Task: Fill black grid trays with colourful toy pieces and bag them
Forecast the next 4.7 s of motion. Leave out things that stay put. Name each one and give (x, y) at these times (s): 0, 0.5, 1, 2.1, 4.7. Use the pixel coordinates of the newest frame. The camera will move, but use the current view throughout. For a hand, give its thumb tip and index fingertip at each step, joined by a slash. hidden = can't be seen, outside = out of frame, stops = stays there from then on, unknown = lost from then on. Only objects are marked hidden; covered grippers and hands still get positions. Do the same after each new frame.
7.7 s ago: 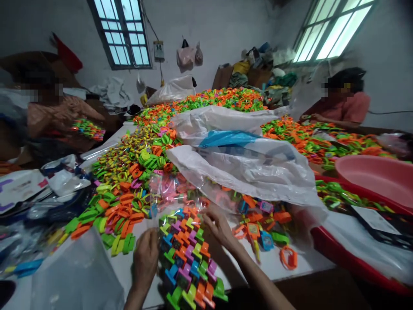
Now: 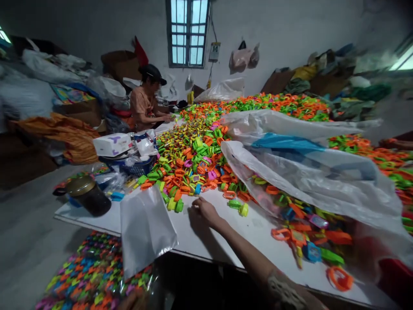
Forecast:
small yellow toy stick: (196, 207) (197, 203) (224, 217) (236, 258) hidden
green toy watch: hidden (179, 200) (213, 220) (232, 258) (242, 212)
left hand: (154, 268)/(156, 271) (180, 204)/(182, 200) (219, 220)/(215, 218) (231, 254)/(233, 253) (234, 253)/(233, 258)
right hand: (198, 209)/(194, 207) (200, 202)/(200, 203) (227, 216)/(224, 214) (242, 249)/(238, 252) (240, 201)/(239, 202)

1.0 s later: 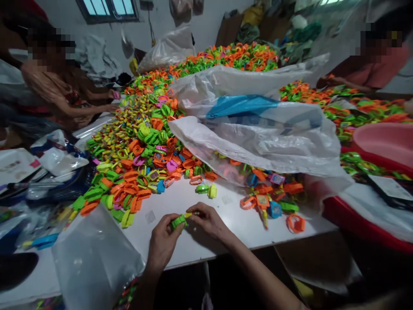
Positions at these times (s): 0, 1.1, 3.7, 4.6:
small yellow toy stick: (188, 215) (209, 251) hidden hidden
green toy watch: (179, 221) (205, 254) (210, 196) hidden
left hand: (183, 223)/(180, 219) (204, 249)/(206, 246) (204, 253)/(206, 253) unknown
right hand: (189, 216)/(186, 213) (210, 247)/(207, 249) (205, 186)/(205, 187) (202, 182)/(202, 181)

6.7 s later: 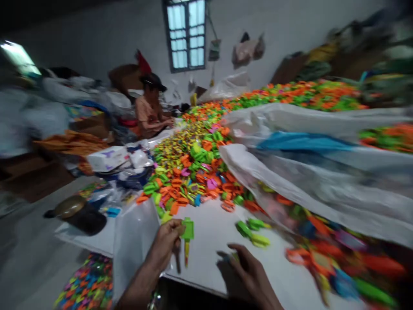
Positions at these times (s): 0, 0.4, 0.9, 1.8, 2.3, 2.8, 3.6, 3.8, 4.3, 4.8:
green toy watch with yellow stick: (188, 232) (237, 249) (251, 264) (246, 265) (252, 267) (251, 267) (256, 258) (248, 249) (264, 277) (264, 282)
small blue toy insert: hidden (255, 266) (261, 261) (257, 268) (252, 269) (250, 266) (257, 268) (259, 269) (264, 270) (265, 278)
small clear toy cover: hidden hidden hidden hidden hidden hidden hidden (258, 270) (290, 279) (291, 284)
left hand: (183, 222)/(180, 224) (238, 244)/(231, 246) (260, 267)/(252, 258) (253, 274)/(247, 259) (259, 281)/(253, 267) (261, 277)/(256, 269) (253, 257)/(258, 255) (243, 247)/(246, 242) (270, 278)/(268, 279) (271, 288)/(265, 289)

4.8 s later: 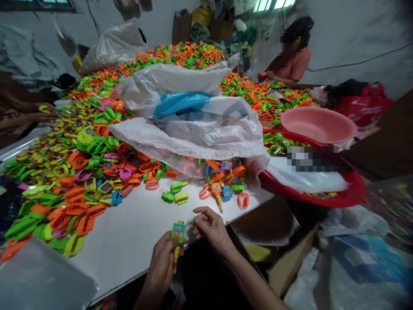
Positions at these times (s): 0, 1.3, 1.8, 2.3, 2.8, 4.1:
green toy watch with yellow stick: (178, 233) (187, 238) (189, 239) (190, 238) (188, 238) (183, 239)
small blue toy insert: (178, 230) hidden hidden (191, 234) (187, 233) (184, 237)
small clear toy cover: (192, 221) (188, 234) (189, 234) (191, 234) (187, 233) (184, 237)
left hand: (181, 235)/(181, 237) (189, 240)/(192, 231) (192, 242)/(198, 235) (190, 241)/(196, 240) (186, 238)/(191, 229) (183, 243)/(186, 234)
right hand: (193, 216)/(194, 212) (193, 247)/(187, 239) (198, 253)/(190, 238) (195, 237)/(192, 228) (193, 253)/(190, 227) (187, 242)/(189, 246)

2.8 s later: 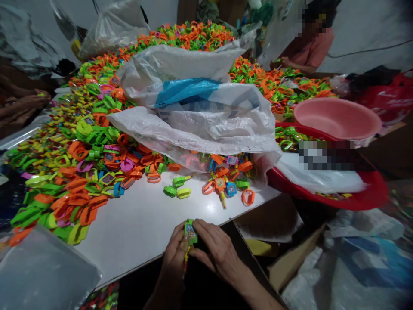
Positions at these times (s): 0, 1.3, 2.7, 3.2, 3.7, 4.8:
green toy watch with yellow stick: (190, 232) (184, 233) (180, 227) (161, 206) (144, 186) (144, 186)
black grid tray: (327, 156) (327, 156) (327, 156) (333, 153) (382, 137) (170, 232)
green toy watch: (170, 191) (170, 191) (170, 191) (170, 191) (170, 191) (171, 212)
right hand: (194, 250)/(192, 224) (188, 238)/(191, 243) (188, 226)/(189, 233) (332, 162)/(337, 149) outside/(411, 133) (160, 217)/(161, 219)

